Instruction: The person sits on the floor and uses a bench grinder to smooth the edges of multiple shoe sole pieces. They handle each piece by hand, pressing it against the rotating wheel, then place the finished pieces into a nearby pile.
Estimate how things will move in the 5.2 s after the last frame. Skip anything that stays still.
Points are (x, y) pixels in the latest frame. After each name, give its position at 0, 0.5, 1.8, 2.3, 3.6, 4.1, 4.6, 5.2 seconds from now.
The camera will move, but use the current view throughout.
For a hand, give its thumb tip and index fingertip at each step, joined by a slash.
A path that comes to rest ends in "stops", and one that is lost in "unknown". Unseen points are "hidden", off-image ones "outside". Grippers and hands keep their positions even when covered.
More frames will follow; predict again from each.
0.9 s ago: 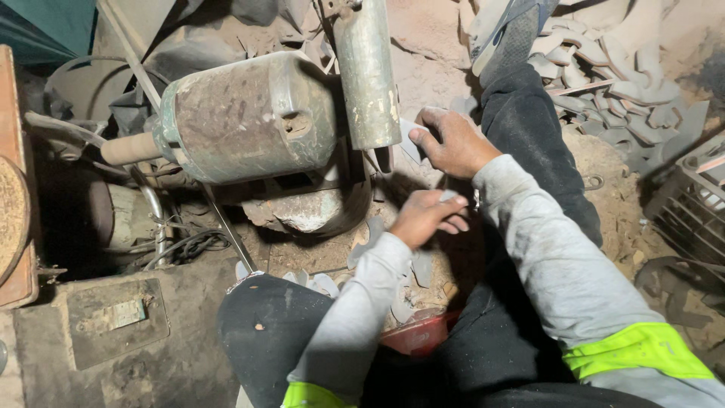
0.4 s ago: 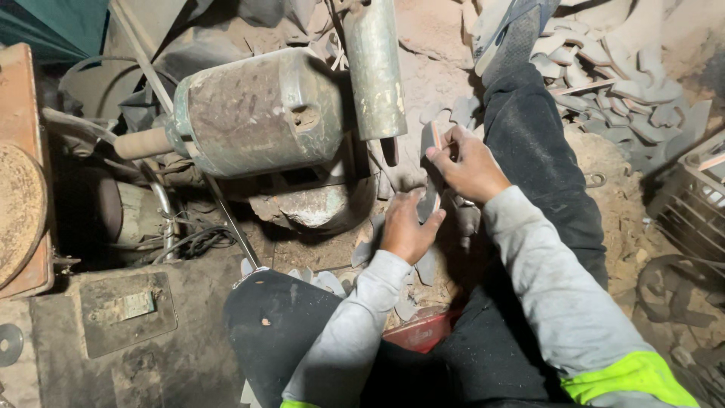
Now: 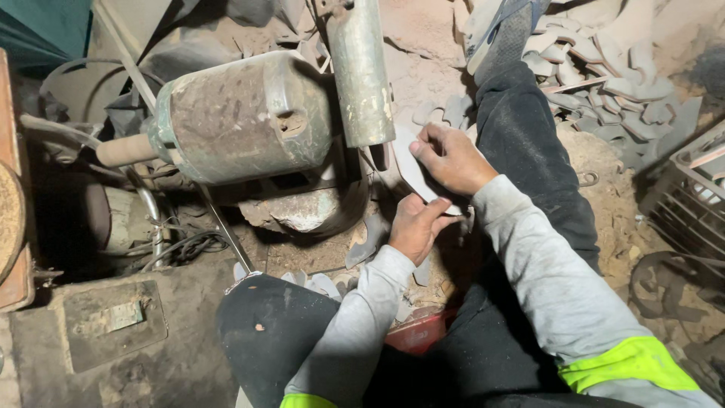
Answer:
curved gray sole piece with orange-striped edge: (415, 173) (411, 169) (411, 194) (413, 182) (425, 194) (414, 245) (422, 178) (400, 162)
left hand: (446, 200)/(452, 192) (437, 188)/(445, 175) (413, 244)/(415, 234) (416, 232)/(418, 221) (399, 224)/(398, 205) (399, 244)/(401, 239) (429, 226)/(405, 194) (411, 187)/(412, 178)
right hand: (414, 146)/(422, 150) (404, 133)/(416, 136) (435, 178)/(437, 178) (436, 175)/(438, 166) (452, 187)/(441, 179) (425, 252)/(425, 235) (428, 184)/(431, 177) (404, 155)/(408, 134)

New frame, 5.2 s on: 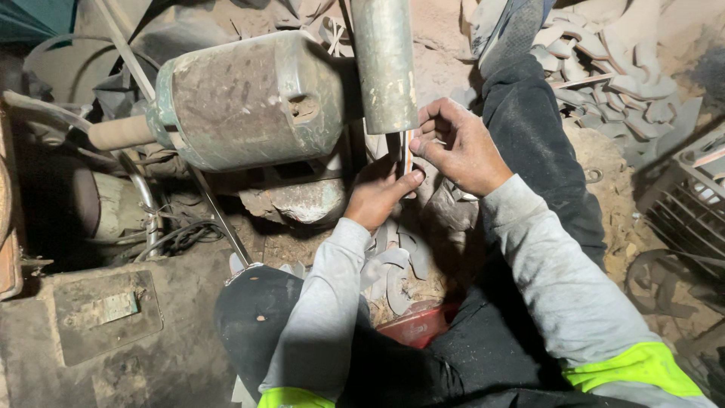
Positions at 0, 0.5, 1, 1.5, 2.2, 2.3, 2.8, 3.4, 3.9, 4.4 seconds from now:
curved gray sole piece with orange-striped edge: (407, 153) (403, 152) (406, 180) (402, 164) (411, 164) (403, 164) (414, 192) (407, 183) (416, 182) (419, 164)
left hand: (417, 178)/(417, 170) (415, 174)/(416, 163) (424, 224)/(411, 187) (416, 200)/(419, 181) (416, 209)/(406, 176) (415, 201)/(412, 170) (401, 225)/(391, 187) (416, 223)/(412, 184) (416, 215)/(398, 179) (427, 211)/(404, 176)
right hand: (413, 145)/(417, 124) (408, 140)/(412, 119) (415, 197)/(413, 171) (412, 169)/(411, 143) (417, 183)/(418, 156) (411, 173)/(411, 144) (428, 208)/(420, 167) (421, 198)/(416, 172) (428, 200)/(422, 174) (432, 181)/(428, 156)

